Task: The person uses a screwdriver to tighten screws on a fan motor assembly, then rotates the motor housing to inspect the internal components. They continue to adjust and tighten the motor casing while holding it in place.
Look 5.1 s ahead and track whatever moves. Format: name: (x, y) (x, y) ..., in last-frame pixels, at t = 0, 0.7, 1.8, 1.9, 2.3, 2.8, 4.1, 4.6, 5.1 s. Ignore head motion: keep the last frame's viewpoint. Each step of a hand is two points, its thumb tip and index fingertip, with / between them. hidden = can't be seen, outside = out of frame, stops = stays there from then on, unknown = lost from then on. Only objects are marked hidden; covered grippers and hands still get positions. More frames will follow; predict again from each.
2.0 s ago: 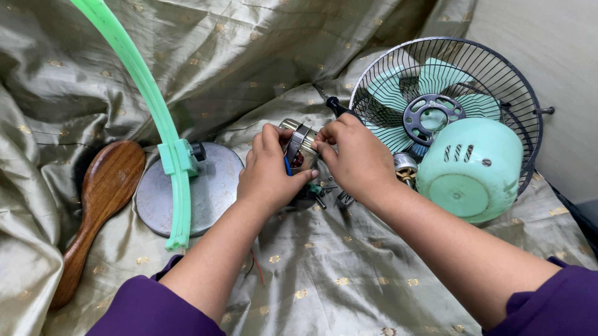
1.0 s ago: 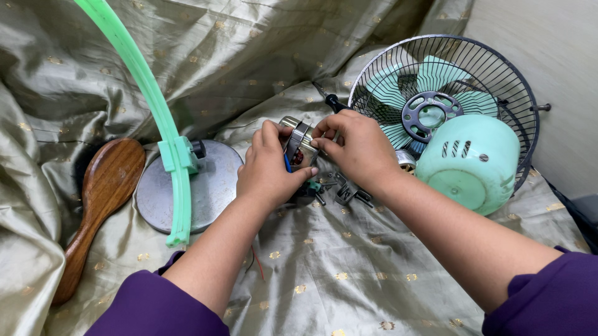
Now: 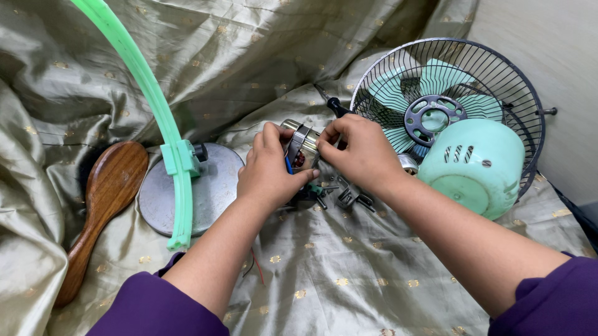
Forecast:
metal fan motor with wires: (302, 149) (304, 150) (301, 154) (296, 153) (298, 160) (300, 161) (299, 159) (300, 154) (296, 150)
small thin metal wrench: hidden hidden hidden hidden (330, 138) (330, 135) (344, 167) (339, 156) (338, 150)
left hand: (316, 176)/(284, 135) (296, 140)/(290, 122) (286, 143)/(280, 129) (274, 138)/(267, 128) (261, 149)/(254, 148) (254, 144)/(258, 146) (301, 178)/(280, 142) (304, 160)/(280, 136) (300, 156)/(277, 133)
right hand: (320, 145)/(324, 141) (331, 141)/(335, 143) (338, 169)/(343, 167) (340, 164)/(346, 162) (338, 150)/(341, 149) (337, 141)/(333, 148) (338, 157)/(340, 147) (317, 162)/(325, 145) (314, 158)/(325, 140)

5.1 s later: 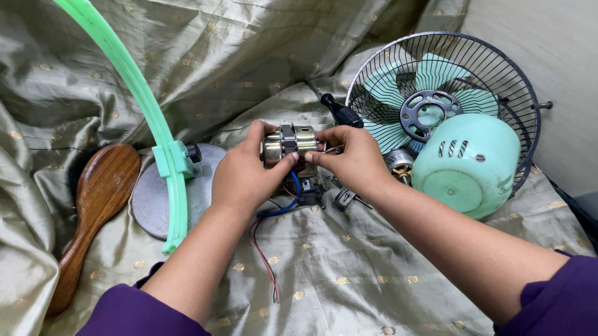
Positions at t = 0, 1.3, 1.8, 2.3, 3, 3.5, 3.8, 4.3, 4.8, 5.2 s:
small thin metal wrench: (334, 148) (321, 145) hidden hidden hidden hidden (328, 148) (324, 142) (321, 139) (319, 138)
left hand: (294, 156)/(270, 132) (288, 156)/(271, 130) (280, 156)/(277, 128) (280, 152)/(274, 130) (284, 151)/(284, 125) (312, 160)/(279, 124) (306, 151)/(283, 125) (301, 147)/(284, 124) (300, 151)/(283, 129) (299, 152)/(284, 129)
right hand: (309, 158)/(320, 138) (299, 155)/(311, 136) (288, 154)/(316, 132) (289, 156)/(316, 133) (293, 153)/(320, 135) (316, 145)/(318, 136) (325, 140)/(316, 134) (327, 131)/(331, 129) (311, 145)/(313, 142) (307, 143)/(308, 134)

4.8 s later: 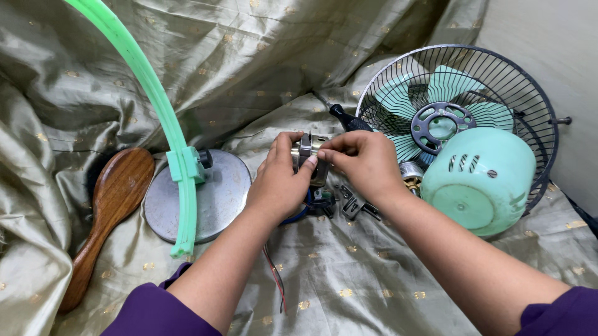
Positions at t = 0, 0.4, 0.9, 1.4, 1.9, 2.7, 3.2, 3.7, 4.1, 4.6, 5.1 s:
metal fan motor with wires: (310, 157) (309, 158) (306, 157) (308, 159) (307, 156) (302, 163) (298, 154) stops
left hand: (312, 160)/(296, 137) (311, 161)/(297, 138) (311, 160)/(298, 138) (311, 168)/(302, 142) (312, 163)/(307, 141) (283, 155)/(301, 142) (274, 144)/(290, 133) (277, 153)/(292, 140) (276, 152)/(295, 138) (276, 150)/(291, 138) (277, 146)/(298, 135)
right hand: (323, 155)/(325, 151) (320, 152)/(321, 144) (318, 150)/(319, 145) (317, 155)/(311, 127) (317, 153)/(307, 130) (301, 159)/(312, 138) (350, 176)/(343, 176) (334, 179)/(332, 175) (305, 132)/(306, 124) (302, 129)/(299, 124) (303, 131)/(298, 122)

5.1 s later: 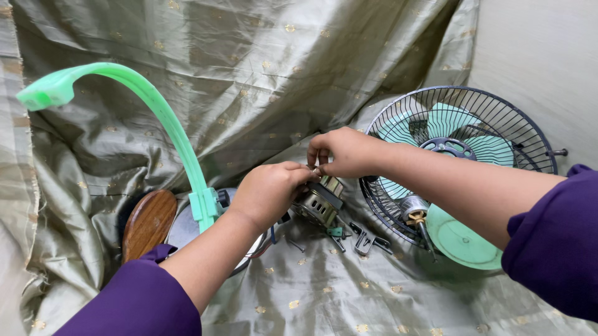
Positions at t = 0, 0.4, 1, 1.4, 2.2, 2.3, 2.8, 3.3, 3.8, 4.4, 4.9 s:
right hand: (321, 174)/(316, 166) (324, 176)/(323, 170) (331, 178)/(322, 174) (328, 179)/(316, 160) (329, 177)/(325, 162) (334, 160)/(328, 143) (356, 200)/(348, 182) (349, 242)/(339, 227) (348, 229)/(346, 228) (327, 166)/(328, 163) (327, 172)/(327, 168)

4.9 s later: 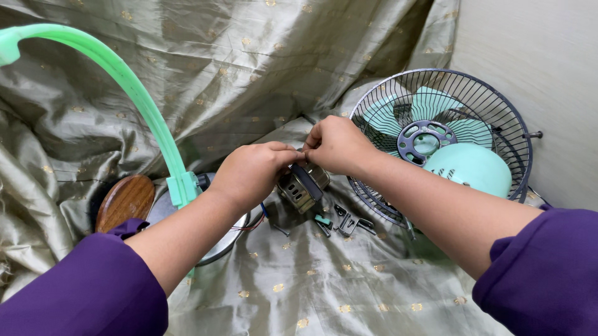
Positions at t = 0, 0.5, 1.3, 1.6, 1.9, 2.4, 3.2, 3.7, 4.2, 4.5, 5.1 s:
left hand: (279, 168)/(302, 157) (278, 168)/(303, 158) (279, 166)/(306, 160) (285, 168)/(312, 164) stops
right hand: (311, 153)/(311, 150) (311, 157)/(311, 150) (314, 158)/(313, 154) (321, 159)/(316, 154) (318, 162)/(315, 155) (320, 162)/(316, 155) (326, 167)/(315, 159) (321, 158)/(320, 150) stops

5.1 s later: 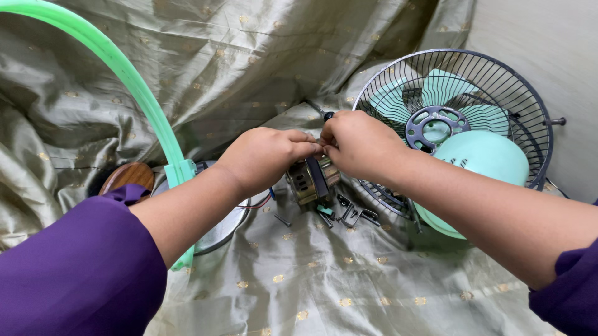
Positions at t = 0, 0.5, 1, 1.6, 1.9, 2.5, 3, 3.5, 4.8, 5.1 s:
left hand: (290, 156)/(317, 152) (291, 157)/(316, 153) (289, 158)/(317, 155) (293, 158)/(316, 155) (290, 159)/(319, 158) (292, 159)/(319, 156) (292, 159)/(318, 156) (292, 158)/(318, 156) (289, 168)/(318, 163) (298, 163)/(294, 149)

